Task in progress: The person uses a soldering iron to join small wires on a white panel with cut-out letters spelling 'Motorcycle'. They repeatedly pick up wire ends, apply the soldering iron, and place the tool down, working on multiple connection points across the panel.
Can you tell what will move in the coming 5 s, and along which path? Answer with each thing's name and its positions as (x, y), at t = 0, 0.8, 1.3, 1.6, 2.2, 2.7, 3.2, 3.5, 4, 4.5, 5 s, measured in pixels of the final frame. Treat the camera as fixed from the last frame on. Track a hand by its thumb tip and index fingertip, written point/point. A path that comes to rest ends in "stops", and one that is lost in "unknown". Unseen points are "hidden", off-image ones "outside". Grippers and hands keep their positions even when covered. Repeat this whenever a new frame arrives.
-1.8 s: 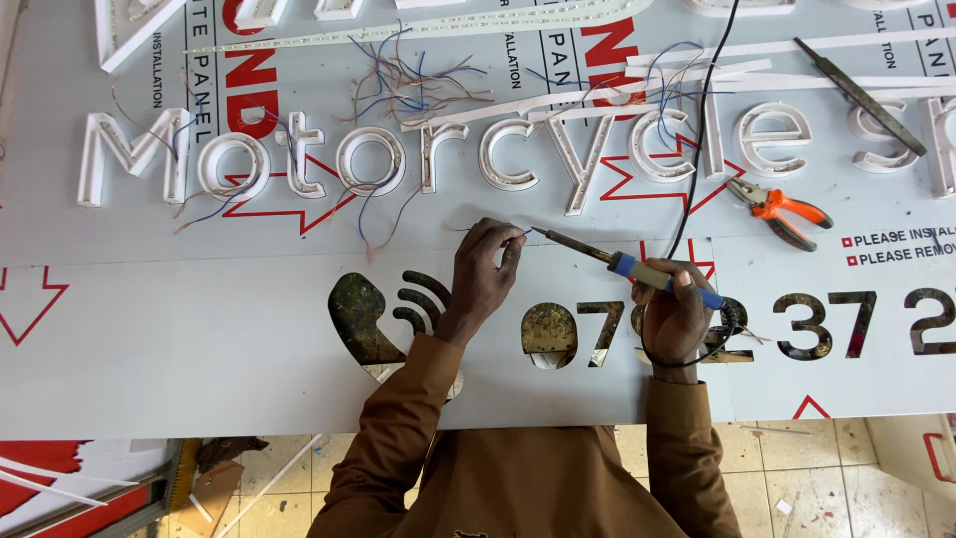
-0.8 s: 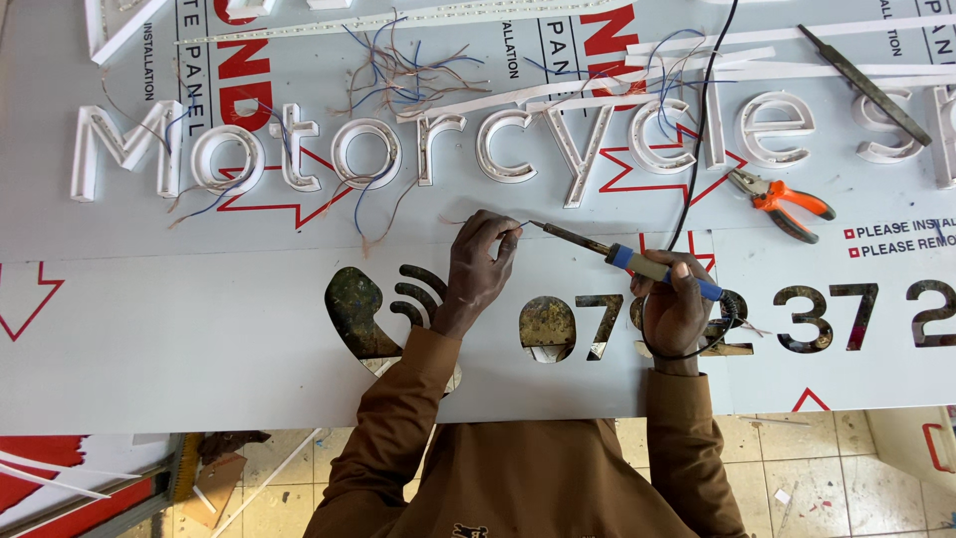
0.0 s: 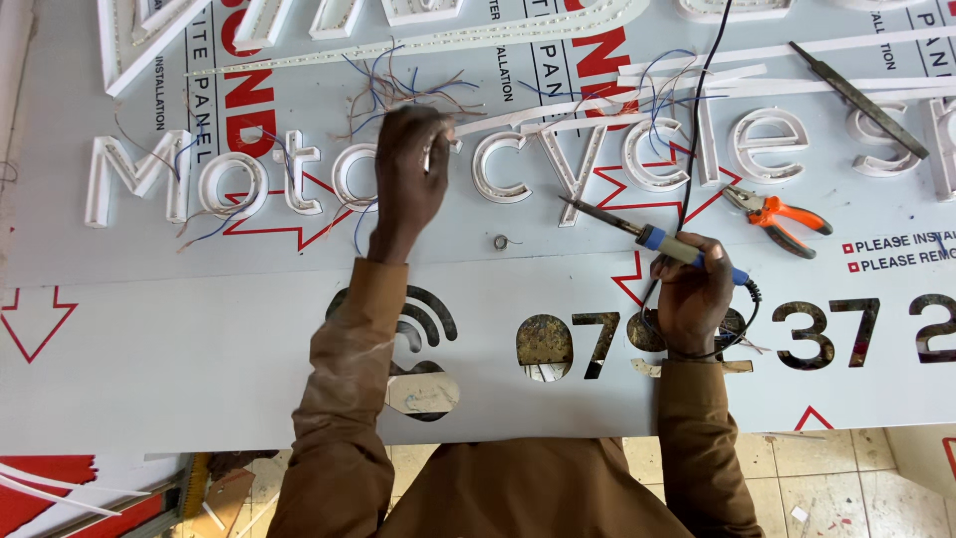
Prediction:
blue and grey soldering iron: (653, 238) (682, 223) (663, 222) (638, 250) (629, 281) (616, 278) (610, 279) (611, 278) (609, 278) (613, 278) (657, 237)
short thin wire: hidden (524, 92) (488, 161) (479, 219) (477, 233) (467, 237) (467, 238) (466, 237) (466, 237) (466, 237) (458, 157)
left hand: (443, 129)/(454, 122) (527, 96)/(520, 94) (486, 189)/(492, 160) (479, 236)/(488, 226) (506, 251)/(506, 247) (513, 253)/(513, 250) (513, 252)/(512, 248) (515, 252)/(514, 246) (514, 250)/(511, 243) (516, 252)/(512, 244) (468, 160)/(473, 151)
right hand: (715, 252)/(681, 233) (739, 242)/(710, 221) (724, 237)/(693, 218) (703, 259)/(667, 242) (692, 293)/(657, 275) (676, 290)/(643, 276) (671, 288)/(637, 275) (672, 290)/(638, 276) (668, 290)/(635, 275) (673, 289)/(641, 275) (726, 255)/(690, 233)

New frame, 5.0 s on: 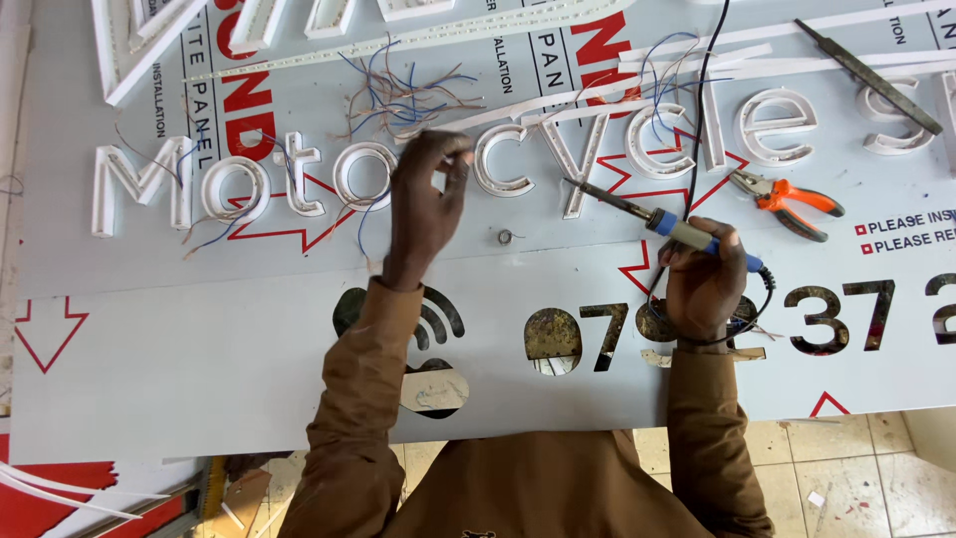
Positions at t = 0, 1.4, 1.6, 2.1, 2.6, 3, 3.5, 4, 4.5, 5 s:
blue and grey soldering iron: (663, 223) (651, 213) (638, 234) (622, 256) (619, 257) (618, 256) (620, 257) (622, 255) (621, 255) (649, 231)
short thin wire: hidden (509, 149) (482, 231) (475, 237) stops
left hand: (467, 151)/(472, 142) (517, 154)/(518, 155) (503, 241)/(508, 237) (516, 247)/(518, 245) stops
right hand: (734, 238)/(697, 218) (719, 215)/(679, 204) (703, 232)/(665, 225) (683, 257)/(648, 249) (681, 256)/(646, 251) (680, 255)/(646, 250) (680, 256)/(647, 251) (684, 255)/(648, 249) (682, 251)/(649, 245) (701, 253)/(679, 234)

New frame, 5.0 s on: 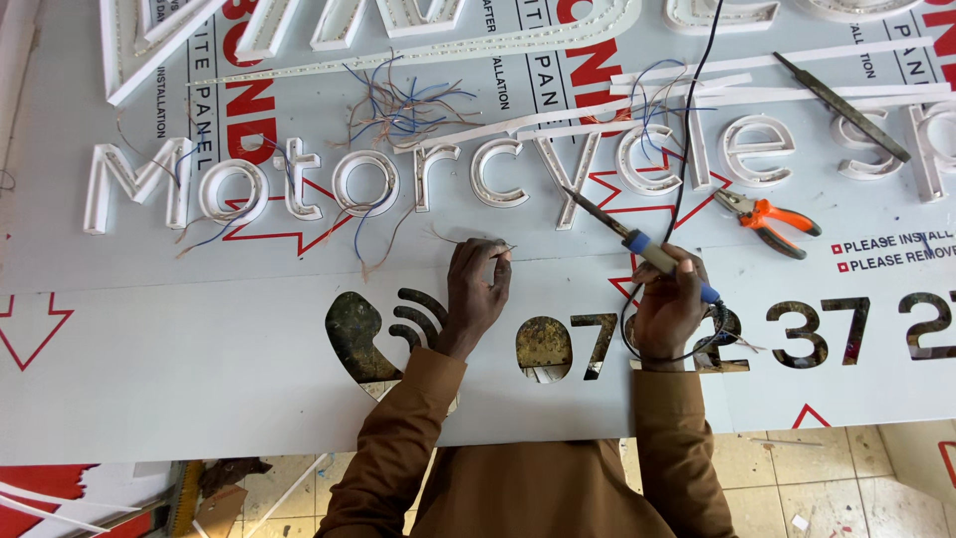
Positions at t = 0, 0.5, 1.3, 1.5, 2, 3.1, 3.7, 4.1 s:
blue and grey soldering iron: (638, 242) (648, 230) (723, 212) (721, 208) (692, 208) (610, 261) stops
short thin wire: (468, 242) (446, 113) hidden hidden hidden hidden hidden hidden
short thin wire: hidden hidden hidden (661, 75) (609, 59) (489, 262) stops
left hand: (504, 252)/(507, 251) (448, 108)/(452, 106) (641, 76)/(643, 61) (657, 71)/(664, 59) (611, 53)/(614, 47) (500, 255)/(501, 249) stops
right hand: (688, 264)/(666, 246) (691, 261)/(676, 241) (752, 253)/(740, 228) (749, 250)/(737, 223) (731, 251)/(713, 222) (665, 263)/(636, 252) stops

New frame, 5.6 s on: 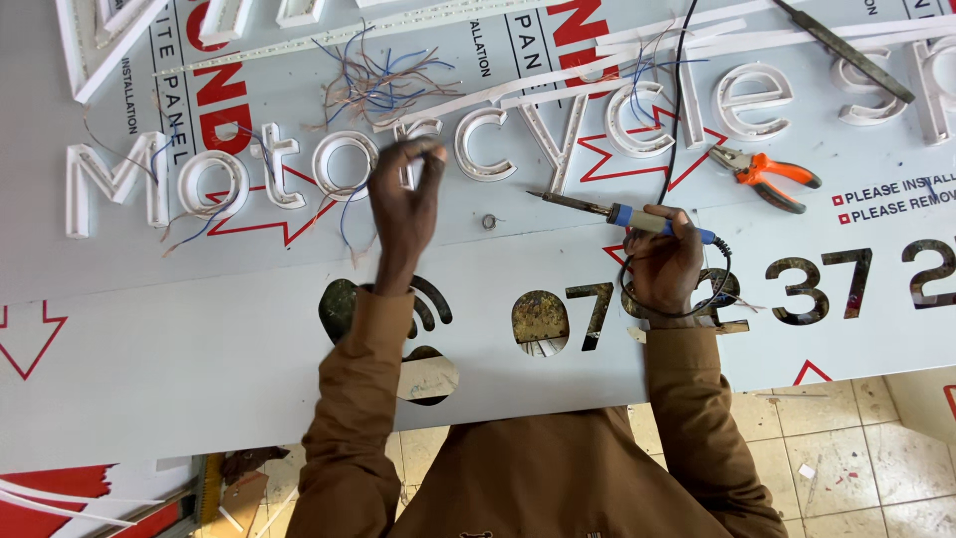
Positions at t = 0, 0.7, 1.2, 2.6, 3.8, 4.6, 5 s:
blue and grey soldering iron: (621, 215) (656, 204) (766, 149) (594, 238) (593, 243) (616, 234) (626, 231)
short thin wire: hidden hidden (662, 47) (472, 219) (469, 217) (417, 98) hidden
left hand: (436, 150)/(437, 144) (447, 41)/(446, 12) (658, 44)/(672, 31) (495, 235)/(496, 235) (490, 237)/(491, 235) (419, 101)/(419, 109) (441, 52)/(434, 2)
right hand: (679, 219)/(650, 205) (713, 216)/(682, 203) (802, 191)/(784, 166) (648, 244)/(622, 233) (645, 246)/(621, 238) (672, 238)/(641, 233) (680, 238)/(649, 232)

